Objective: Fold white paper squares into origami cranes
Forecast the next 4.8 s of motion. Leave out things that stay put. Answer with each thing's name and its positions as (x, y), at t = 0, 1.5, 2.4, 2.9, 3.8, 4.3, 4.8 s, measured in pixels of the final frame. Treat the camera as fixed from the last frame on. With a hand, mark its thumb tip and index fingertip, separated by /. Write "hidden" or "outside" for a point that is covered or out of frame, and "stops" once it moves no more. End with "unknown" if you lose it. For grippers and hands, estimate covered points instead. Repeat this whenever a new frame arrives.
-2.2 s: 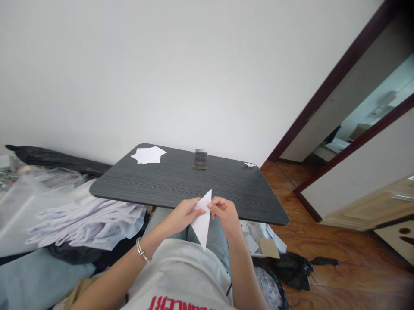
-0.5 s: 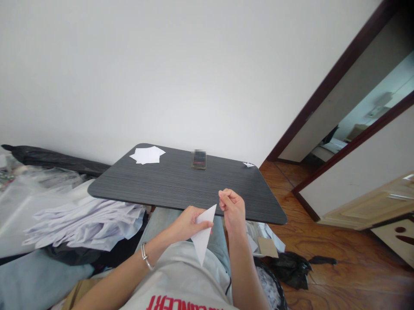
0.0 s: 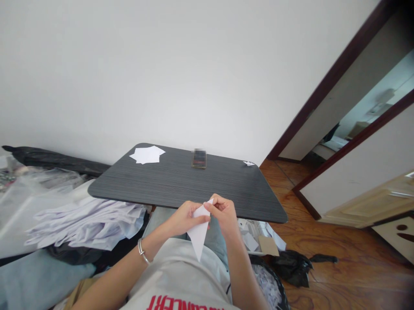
white paper square with diagonal fold: (200, 228) (198, 220) (190, 206) (187, 205) (184, 198) (175, 192) (191, 200)
left hand: (212, 219)/(207, 224) (200, 197)/(195, 210) (188, 186)/(184, 199) (185, 184)/(183, 196) (182, 181)/(182, 191) (169, 176)/(170, 187) (198, 197)/(193, 192)
right hand: (204, 204)/(211, 213) (203, 200)/(205, 206) (198, 208)/(201, 214) (203, 203)/(201, 209) (198, 209)/(200, 216) stops

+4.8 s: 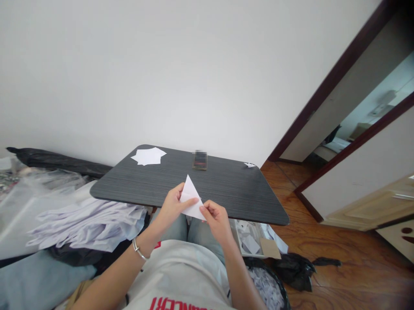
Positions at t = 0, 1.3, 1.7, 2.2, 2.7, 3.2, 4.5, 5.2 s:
white paper square with diagonal fold: (191, 201) (195, 204) (194, 206) (195, 204) (197, 205) (200, 203) (204, 199) (203, 195)
left hand: (199, 199)/(194, 193) (198, 198)/(197, 194) (198, 199)/(195, 196) (196, 197)/(191, 192) (190, 189)/(188, 190) (184, 185)/(184, 182) (188, 189)/(192, 186) (195, 195)/(197, 189)
right hand: (200, 207)/(202, 217) (207, 201)/(207, 208) (205, 203)/(207, 211) (208, 202)/(210, 213) (211, 201)/(212, 213) (215, 200)/(214, 210) (212, 200)/(209, 207) (213, 200)/(210, 195)

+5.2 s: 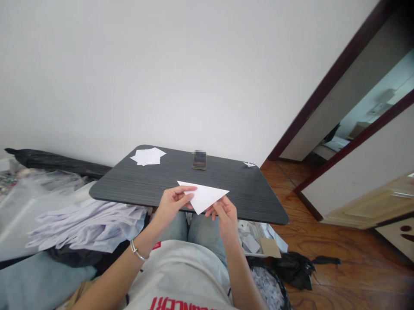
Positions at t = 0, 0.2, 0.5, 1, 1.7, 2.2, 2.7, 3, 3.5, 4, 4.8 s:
white paper square with diagonal fold: (202, 195) (203, 197) (203, 199) (202, 206) (202, 207) (204, 202) (205, 202) (200, 202) (197, 200) (201, 202) (202, 207)
left hand: (195, 195)/(196, 189) (196, 196)/(198, 191) (196, 197)/(199, 193) (195, 195)/(201, 196) (199, 209)/(203, 197) (196, 196)/(194, 199) (196, 195)/(194, 196) (196, 196)/(193, 195) (199, 200)/(199, 194) (199, 199)/(197, 193) (190, 199)/(193, 197)
right hand: (213, 200)/(210, 195) (211, 201)/(219, 188) (213, 202)/(224, 188) (213, 201)/(213, 201) (213, 200)/(213, 206) (220, 197)/(214, 202) (221, 196)/(217, 206) (215, 199)/(215, 212) (210, 201)/(209, 210) (208, 202)/(204, 199) (219, 202)/(215, 200)

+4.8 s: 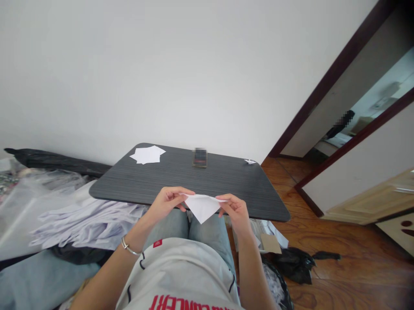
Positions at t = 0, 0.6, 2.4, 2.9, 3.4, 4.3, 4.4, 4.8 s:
white paper square with diagonal fold: (202, 206) (202, 213) (211, 202) (213, 203) stops
left hand: (190, 198)/(194, 196) (193, 201)/(196, 198) (203, 208)/(206, 204) (204, 209)/(208, 206) (206, 211)/(209, 207) (206, 205)/(207, 204) (206, 205)/(207, 205) (205, 205)/(206, 202)
right hand: (220, 201)/(216, 199) (223, 207)/(216, 216) (214, 210)/(211, 201) (213, 213)/(213, 204) (216, 213)/(214, 202) (212, 208)/(210, 204) (212, 208)/(210, 204) (214, 208)/(213, 201)

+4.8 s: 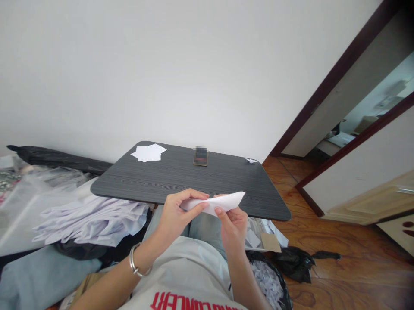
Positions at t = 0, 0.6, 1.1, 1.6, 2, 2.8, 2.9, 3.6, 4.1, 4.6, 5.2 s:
white paper square with diagonal fold: (213, 204) (218, 210) (219, 208) (214, 200) (210, 199) (208, 197) (207, 197) (209, 202) (224, 209) (221, 219) (223, 215)
left hand: (206, 203)/(207, 200) (212, 212)/(213, 211) (212, 208)/(212, 209) (209, 199)/(209, 199) (208, 196)/(207, 198) (206, 192)/(203, 196) (206, 193)/(203, 195) (201, 189)/(203, 200) (206, 203)/(208, 207) (207, 209)/(206, 206) (207, 209)/(209, 209)
right hand: (215, 207)/(214, 200) (222, 213)/(222, 206) (221, 212)/(221, 204) (215, 202)/(213, 200) (215, 199)/(209, 204) (210, 201)/(209, 209) (211, 201)/(210, 209) (216, 205)/(214, 217) (217, 206)/(216, 205) (234, 209)/(229, 219) (221, 207)/(219, 212)

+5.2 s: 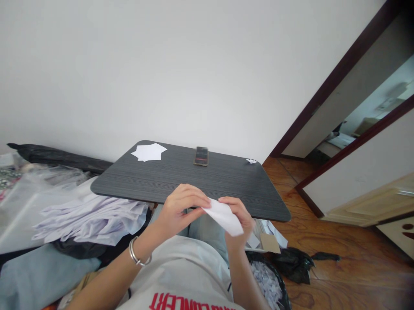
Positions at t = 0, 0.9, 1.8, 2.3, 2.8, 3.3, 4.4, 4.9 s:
white paper square with diagonal fold: (223, 215) (205, 198) (204, 198) (204, 198) (207, 207) (208, 215) stops
left hand: (207, 210)/(209, 209) (203, 193)/(203, 196) (204, 193)/(202, 201) (206, 196)/(201, 202) (208, 202)/(200, 209) (211, 205)/(204, 213) stops
right hand: (220, 207)/(218, 212) (214, 202)/(214, 202) (211, 203)/(211, 209) (210, 204)/(211, 210) (213, 202)/(213, 204) (215, 200)/(213, 206) (217, 198)/(215, 203) (218, 196)/(214, 201)

